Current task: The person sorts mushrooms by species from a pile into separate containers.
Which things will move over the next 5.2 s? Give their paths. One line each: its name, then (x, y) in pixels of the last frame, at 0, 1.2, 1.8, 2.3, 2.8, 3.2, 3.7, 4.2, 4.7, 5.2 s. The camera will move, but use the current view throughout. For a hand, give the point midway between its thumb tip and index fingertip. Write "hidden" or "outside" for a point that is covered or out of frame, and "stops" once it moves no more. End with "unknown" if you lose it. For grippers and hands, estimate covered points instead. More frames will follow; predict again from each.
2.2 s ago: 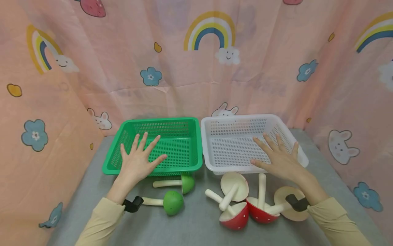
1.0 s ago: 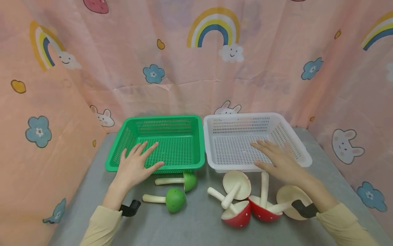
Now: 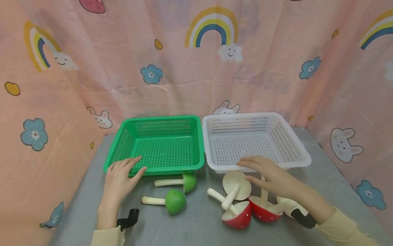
red-capped toy mushroom: (235, 189) (233, 188) (233, 189) (232, 189) (228, 187) (219, 176) (205, 163) (192, 149) (182, 148) (182, 151)
left hand: (151, 162) (146, 170) stops
right hand: (246, 172) (235, 197) (233, 198) (231, 200) (227, 189) (219, 176) (204, 159) (192, 143) (182, 140) (181, 145)

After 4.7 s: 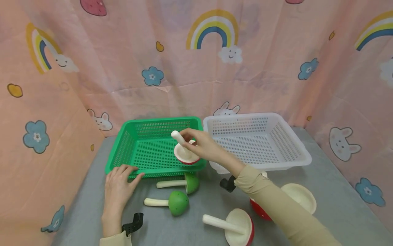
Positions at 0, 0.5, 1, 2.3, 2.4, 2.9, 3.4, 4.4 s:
red-capped toy mushroom: (185, 149) (184, 152) (184, 156) (178, 161) stops
right hand: (185, 141) (183, 145) (180, 149) (193, 155) (195, 156) (211, 172) (222, 194) (220, 226)

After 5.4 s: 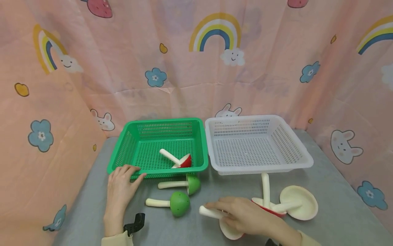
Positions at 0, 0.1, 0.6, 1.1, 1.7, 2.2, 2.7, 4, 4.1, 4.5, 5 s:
red-capped toy mushroom: (227, 221) (227, 217) (223, 193) (213, 174) (200, 153) (192, 143) (187, 141) (182, 140) stops
right hand: (220, 213) (219, 210) (216, 185) (207, 166) (194, 145) (187, 135) (182, 134) (199, 148) (203, 150) (221, 160) (246, 178)

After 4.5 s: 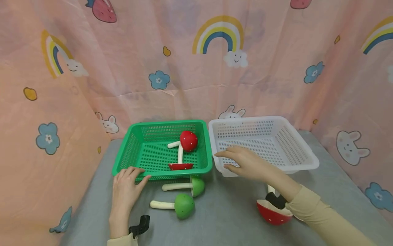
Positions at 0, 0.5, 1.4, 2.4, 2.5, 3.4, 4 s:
red-capped toy mushroom: (273, 209) (273, 209) (272, 207) (266, 209) (265, 208) (248, 206) (240, 203)
right hand: (225, 161) (250, 180) (275, 213) (275, 213) (274, 213) (257, 213) (248, 210)

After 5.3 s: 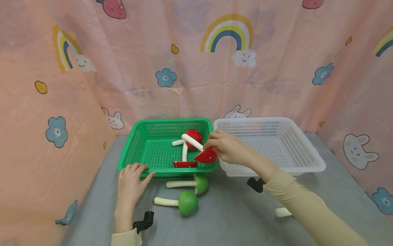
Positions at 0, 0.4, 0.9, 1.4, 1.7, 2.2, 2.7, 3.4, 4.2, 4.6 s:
red-capped toy mushroom: (204, 151) (200, 149) (195, 151) stops
right hand: (214, 151) (207, 146) (203, 150) (200, 150) (208, 154) (223, 162) (248, 174) (275, 190) (294, 210) (295, 211)

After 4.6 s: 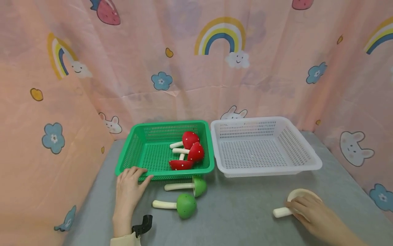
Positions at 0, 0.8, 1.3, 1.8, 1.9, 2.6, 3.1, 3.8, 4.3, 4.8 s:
red-capped toy mushroom: (299, 207) (289, 204) (269, 199) (252, 185) (246, 181) (206, 152) (181, 146) (172, 152) (171, 155) (168, 154)
right hand: (292, 210) (279, 208) (264, 205) (246, 191) (241, 188) (205, 160) (181, 153) (173, 161) (172, 160) (182, 157)

